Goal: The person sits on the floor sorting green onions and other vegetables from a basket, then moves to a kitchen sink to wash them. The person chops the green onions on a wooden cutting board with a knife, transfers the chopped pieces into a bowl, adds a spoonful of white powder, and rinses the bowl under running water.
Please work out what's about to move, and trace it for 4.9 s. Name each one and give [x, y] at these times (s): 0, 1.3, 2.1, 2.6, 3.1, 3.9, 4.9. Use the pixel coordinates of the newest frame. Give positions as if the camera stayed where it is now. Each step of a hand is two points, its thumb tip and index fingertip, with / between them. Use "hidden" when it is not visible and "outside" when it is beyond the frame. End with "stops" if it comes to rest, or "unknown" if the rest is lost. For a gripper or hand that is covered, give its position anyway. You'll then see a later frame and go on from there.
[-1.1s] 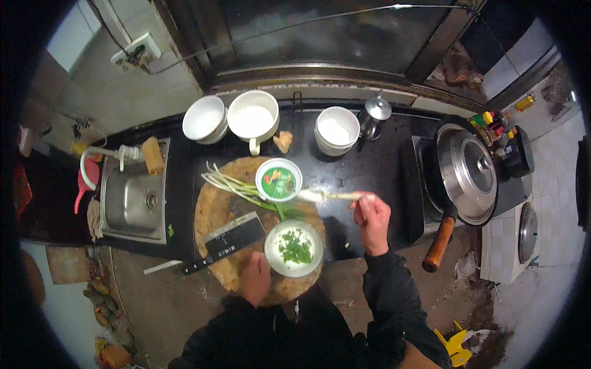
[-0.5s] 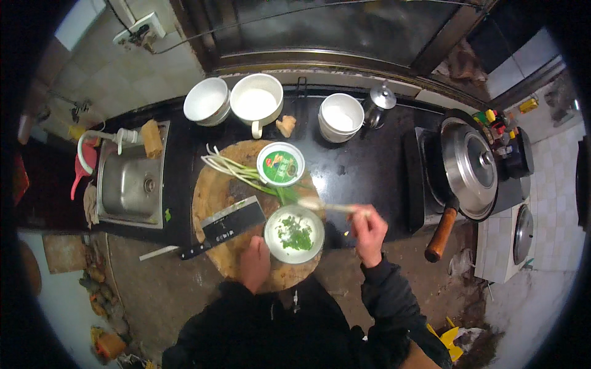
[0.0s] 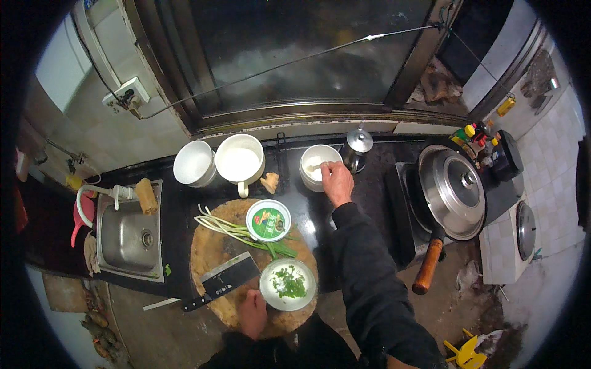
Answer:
white plastic spoon: [319, 168] [312, 271] [321, 255] [323, 165] [323, 165] hidden hidden
white bowl of chopped green onions: [287, 284] [287, 284] [287, 284] [287, 284] [289, 279] [138, 316] [115, 236]
left hand: [260, 294]/[261, 296] [260, 293]/[262, 294] [259, 292]/[260, 292] [260, 297]/[258, 299] [277, 297]/[272, 287] [139, 322]/[136, 313] [117, 247]/[120, 245]
right hand: [325, 166]/[328, 168] [334, 264]/[328, 266] [346, 247]/[340, 253] [338, 191]/[337, 188] [317, 270]/[318, 255] [155, 307]/[155, 294] [133, 198]/[134, 196]

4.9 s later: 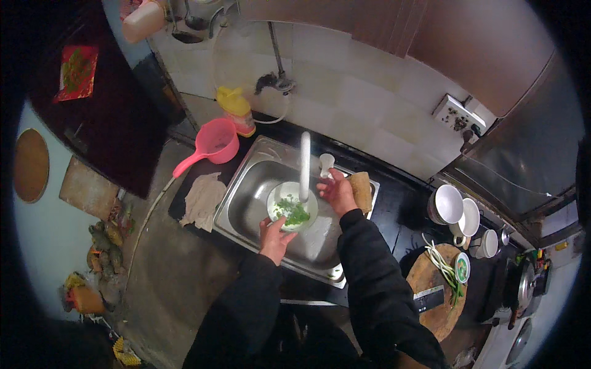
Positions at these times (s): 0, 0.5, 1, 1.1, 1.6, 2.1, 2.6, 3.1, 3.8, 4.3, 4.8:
white bowl of chopped green onions: [292, 207] [302, 204] [301, 203] [304, 205] [304, 211] [302, 218] [316, 228] [306, 217] [377, 262] [375, 264] [371, 268]
left hand: [283, 219]/[278, 215] [287, 209]/[286, 209] [288, 209]/[285, 209] [288, 210]/[287, 210] [288, 216]/[288, 218] [287, 222]/[286, 222] [297, 231]/[295, 228] [289, 221]/[286, 221] [360, 261]/[355, 258] [360, 267]/[349, 261] [302, 276]/[302, 280]
right hand: [331, 175]/[326, 171] [338, 194]/[327, 176] [341, 196]/[329, 175] [341, 197]/[329, 176] [341, 203]/[328, 177] [342, 208]/[332, 186] [349, 219]/[346, 217] [327, 182]/[327, 177] [408, 283]/[400, 281] [385, 286]/[376, 286] [325, 288]/[318, 288]

